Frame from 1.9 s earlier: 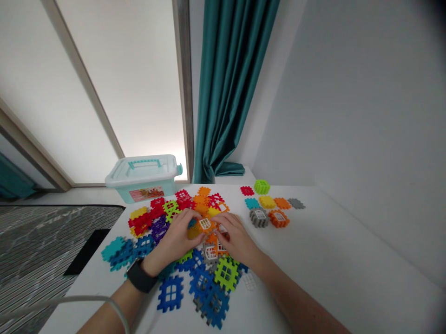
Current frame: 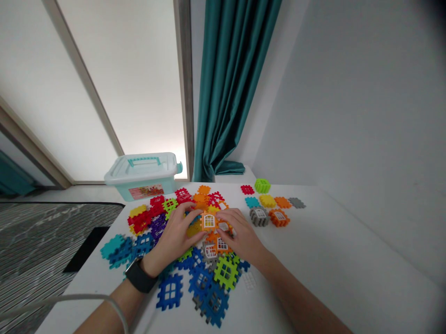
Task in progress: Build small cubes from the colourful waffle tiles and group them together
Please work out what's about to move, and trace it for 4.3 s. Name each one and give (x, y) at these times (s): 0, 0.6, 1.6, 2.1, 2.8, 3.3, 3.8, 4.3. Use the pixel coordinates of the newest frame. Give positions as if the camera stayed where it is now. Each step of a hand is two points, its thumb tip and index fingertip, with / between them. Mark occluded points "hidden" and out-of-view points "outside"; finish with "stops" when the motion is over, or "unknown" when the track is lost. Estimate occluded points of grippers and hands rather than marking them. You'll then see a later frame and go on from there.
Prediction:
orange waffle tile with white window: (208, 221) (210, 223) (209, 230) (210, 229) (212, 228) (209, 221) stops
left hand: (203, 231)/(204, 214) (203, 232)/(204, 215) (202, 221)/(201, 230) (202, 221)/(201, 230) (206, 227)/(205, 237) (204, 233)/(203, 219) stops
right hand: (220, 229)/(214, 218) (220, 231)/(212, 218) (214, 224)/(214, 224) (214, 225)/(213, 224) (222, 228)/(216, 227) (218, 232)/(214, 219) stops

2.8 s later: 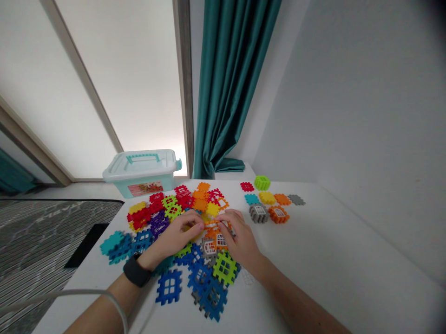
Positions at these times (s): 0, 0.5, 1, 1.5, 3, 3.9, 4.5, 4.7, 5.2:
orange waffle tile with white window: (211, 225) (208, 218) (209, 218) (211, 219) (280, 210) stops
left hand: (205, 223)/(204, 233) (203, 229)/(202, 215) (203, 229)/(203, 212) (205, 229)/(204, 212) (240, 244)/(245, 245) stops
right hand: (221, 224)/(215, 224) (217, 229)/(213, 216) (218, 228)/(213, 216) (217, 227)/(212, 217) (286, 216)/(280, 209) stops

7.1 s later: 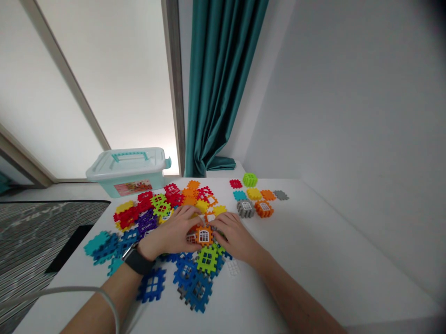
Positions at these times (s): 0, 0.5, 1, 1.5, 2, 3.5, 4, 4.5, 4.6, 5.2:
orange waffle tile with white window: (204, 237) (209, 222) (210, 221) (211, 215) (212, 216) (217, 222) (218, 223) (216, 222) (217, 222) (213, 217)
left hand: (199, 246)/(204, 229) (204, 228)/(210, 211) (204, 228)/(211, 210) (203, 223)/(205, 208) (204, 224)/(206, 207) (208, 218)/(209, 224) (210, 220)/(209, 226) (213, 225)/(212, 229) (212, 224)/(213, 230) (209, 227)/(205, 210)
right hand: (215, 234)/(208, 229) (216, 232)/(209, 214) (215, 231)/(212, 210) (221, 225)/(217, 208) (224, 223)/(216, 216) (222, 217)/(219, 215) (222, 217)/(217, 216) (226, 220)/(219, 220) (226, 221)/(218, 221) (220, 227)/(217, 213)

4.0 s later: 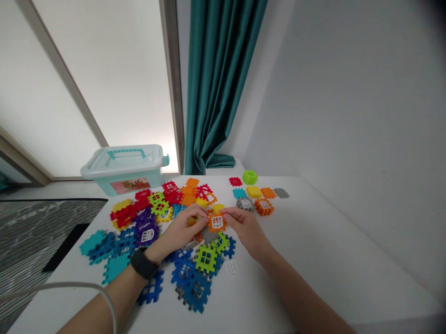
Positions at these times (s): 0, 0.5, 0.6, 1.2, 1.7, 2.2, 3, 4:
orange waffle tile with white window: (217, 222) (215, 220) (216, 221) (212, 215) (213, 215) (224, 210) (267, 202) (265, 203)
left hand: (208, 218)/(208, 224) (212, 224)/(211, 227) (211, 223)/(212, 228) (208, 226)/(204, 208) (209, 226)/(205, 208) (215, 225)/(211, 208) (245, 245)/(247, 239) (242, 243)/(246, 238)
right hand: (221, 216)/(217, 214) (226, 219)/(218, 218) (225, 220)/(217, 220) (219, 225)/(216, 211) (221, 224)/(214, 218) (231, 220)/(226, 212) (274, 209)/(270, 203) (270, 209)/(267, 204)

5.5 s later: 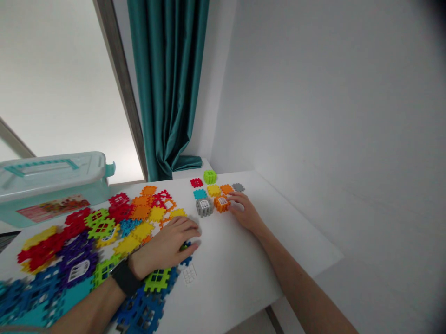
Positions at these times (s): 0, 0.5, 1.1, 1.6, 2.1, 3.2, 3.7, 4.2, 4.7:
solid yellow waffle tile: (128, 246) (128, 246) (128, 246) (128, 246) (128, 246) (133, 242) (137, 235) (138, 231) (131, 235)
left hand: (198, 246)/(202, 241) (170, 230)/(174, 226) (119, 233)/(125, 229) (109, 245)/(117, 246) (112, 252)/(117, 253) (107, 253)/(109, 255) (114, 241)/(116, 244) (124, 247)/(124, 218) (130, 248)/(125, 228)
right hand: (229, 206)/(226, 201) (207, 223)/(197, 222) (147, 236)/(140, 241) (139, 246)/(131, 249) (138, 253)/(132, 257) (148, 242)/(134, 240) (145, 234)/(138, 233) (150, 230)/(144, 224) (144, 244)/(139, 223)

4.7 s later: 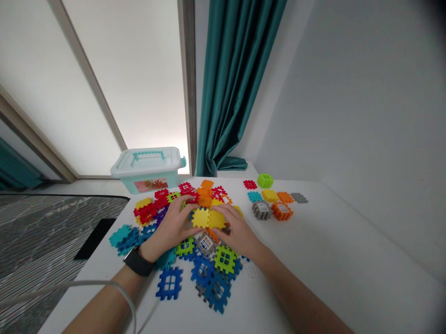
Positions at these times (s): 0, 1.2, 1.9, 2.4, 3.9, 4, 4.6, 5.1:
left hand: (202, 228)/(200, 211) (199, 227)/(194, 212) (205, 232)/(202, 215) (202, 230)/(201, 214) (195, 217)/(199, 217) (195, 218)/(199, 217) (200, 223)/(200, 217) (198, 219)/(199, 215)
right hand: (213, 228)/(210, 209) (218, 232)/(215, 212) (214, 231)/(207, 221) (217, 229)/(210, 218) (217, 230)/(206, 216) (216, 232)/(206, 219) (215, 228)/(210, 217) (220, 224)/(210, 214)

